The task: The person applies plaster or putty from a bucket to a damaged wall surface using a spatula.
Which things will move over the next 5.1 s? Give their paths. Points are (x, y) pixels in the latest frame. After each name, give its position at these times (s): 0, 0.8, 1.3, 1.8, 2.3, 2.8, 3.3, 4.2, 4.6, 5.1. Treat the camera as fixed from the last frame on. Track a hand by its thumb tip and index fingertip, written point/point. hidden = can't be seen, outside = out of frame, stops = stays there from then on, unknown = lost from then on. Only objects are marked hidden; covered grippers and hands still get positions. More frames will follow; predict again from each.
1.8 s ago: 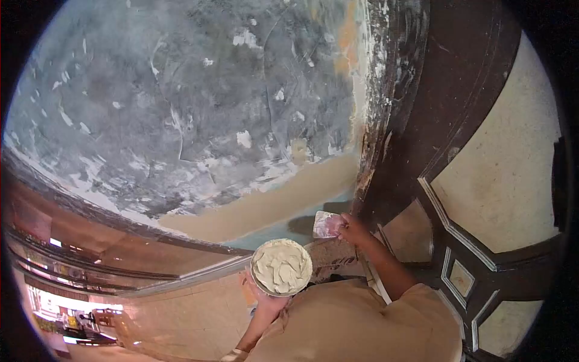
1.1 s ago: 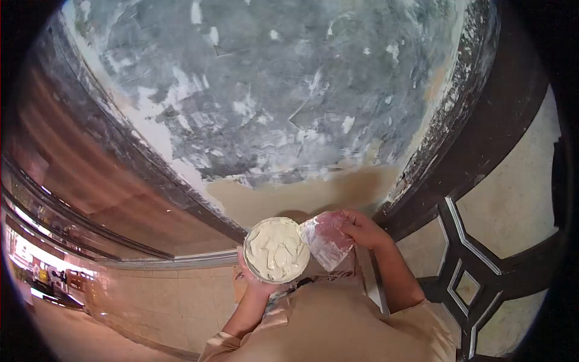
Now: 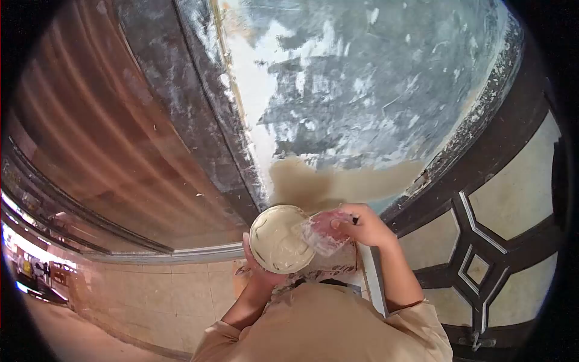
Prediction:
round tub of cream putty: (282, 239) (288, 241) (328, 232) (363, 220) (369, 216) (353, 215) (330, 223) (330, 228) (312, 238) (315, 239)
pink putty spatula: (327, 232) (336, 236) (388, 206) (401, 185) (409, 176) (365, 182) (354, 195) (342, 192) (335, 190) (330, 197)
left hand: (243, 235)/(277, 217) (273, 261)/(267, 222) (294, 224)/(322, 212) (344, 217)/(352, 200) (351, 217)/(358, 200) (340, 224)/(336, 197) (308, 225)/(314, 204) (327, 242)/(308, 217) (279, 242)/(298, 219) (284, 243)/(301, 220)
right hand: (334, 223)/(332, 219) (340, 238)/(342, 225) (398, 204)/(389, 209) (412, 183)/(402, 187) (418, 175)/(410, 179) (377, 183)/(366, 186) (364, 191)/(354, 194) (356, 193)/(346, 192) (350, 193)/(340, 193) (343, 195)/(334, 196)

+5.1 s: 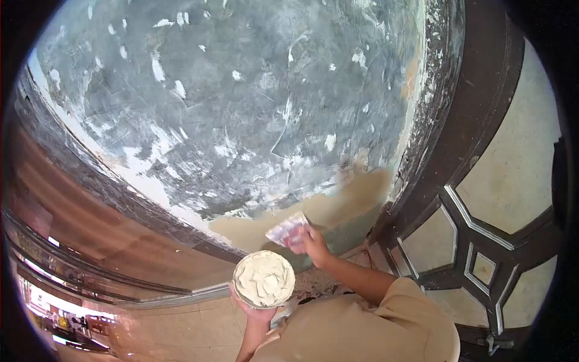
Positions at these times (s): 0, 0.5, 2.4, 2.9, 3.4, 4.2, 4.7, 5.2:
round tub of cream putty: (263, 280) (263, 280) (232, 290) (247, 288) (267, 282) (272, 284) (279, 282) (293, 281)
pink putty spatula: (289, 232) (298, 238) (285, 244) (297, 227) (309, 215) (317, 208) (314, 197) (328, 202)
left hand: (231, 287)/(249, 264) (238, 293)/(249, 268) (219, 302)/(214, 279) (216, 287)/(238, 271) (234, 285)/(256, 266) (237, 292)/(257, 268) (247, 293)/(264, 268) (262, 291)/(279, 266)
right hand: (300, 228)/(295, 229) (307, 234)/(302, 237) (290, 241)/(286, 246) (308, 223)/(304, 227) (319, 220)/(317, 222) (318, 215)/(319, 211) (325, 207)/(315, 202) (341, 206)/(334, 203)

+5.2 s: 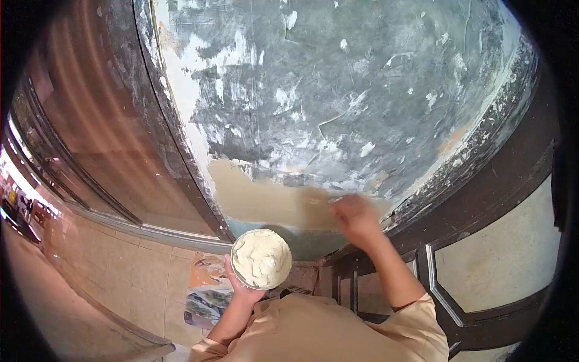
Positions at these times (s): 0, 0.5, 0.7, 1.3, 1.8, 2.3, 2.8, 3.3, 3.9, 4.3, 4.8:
round tub of cream putty: (261, 259) (264, 263) (263, 262) (244, 260) (226, 255) (205, 249) (206, 247) (195, 245) (194, 239) (192, 240) (197, 243)
pink putty spatula: (333, 201) (324, 205) (332, 198) (330, 192) (268, 177) (251, 200) (239, 209) (218, 179) (231, 175) (257, 210) (286, 207)
left hand: (225, 255)/(253, 238) (228, 261)/(255, 243) (227, 258)/(255, 242) (208, 250)/(237, 237) (191, 245)/(222, 233) (176, 248)/(201, 231) (175, 239)/(204, 229) (164, 235)/(194, 225) (164, 229)/(194, 222) (197, 264)/(169, 229) (189, 258)/(185, 231)
right hand: (342, 211)/(337, 205) (335, 214)/(332, 208) (339, 208)/(337, 202) (333, 208)/(329, 202) (282, 195)/(276, 181) (268, 211)/(259, 204) (250, 216)/(242, 210) (229, 189)/(224, 184) (237, 190)/(231, 181) (266, 224)/(259, 217) (294, 218)/(289, 212)

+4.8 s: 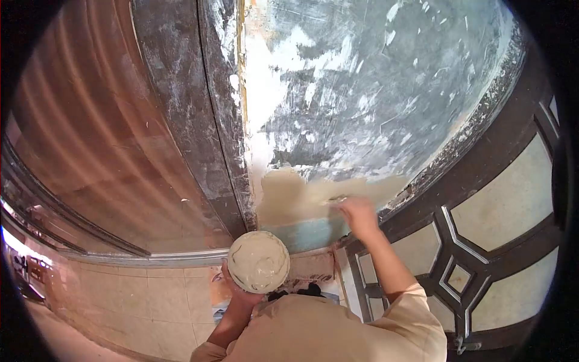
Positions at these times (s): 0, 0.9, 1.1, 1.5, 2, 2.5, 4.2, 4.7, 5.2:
round tub of cream putty: (259, 262) (267, 265) (269, 265) (272, 266) (284, 263) (302, 263) (338, 254) (348, 246) (367, 239)
pink putty spatula: (335, 201) (338, 222) (334, 211) (398, 186) (346, 216) (336, 225) (337, 222) (358, 214) (374, 205)
left hand: (257, 281)/(239, 253) (279, 285)/(240, 261) (273, 286)/(244, 256) (255, 275)/(260, 250) (291, 283)/(265, 248) (313, 284)/(278, 253) (331, 258)/(321, 239) (352, 259)/(323, 235) (372, 257)/(352, 234)
right hand: (344, 210)/(339, 205) (346, 229)/(341, 226) (341, 220)/(338, 218) (399, 198)/(402, 193) (353, 223)/(352, 216) (345, 224)/(340, 225) (344, 220)/(338, 224) (366, 212)/(362, 214) (383, 201)/(377, 207)

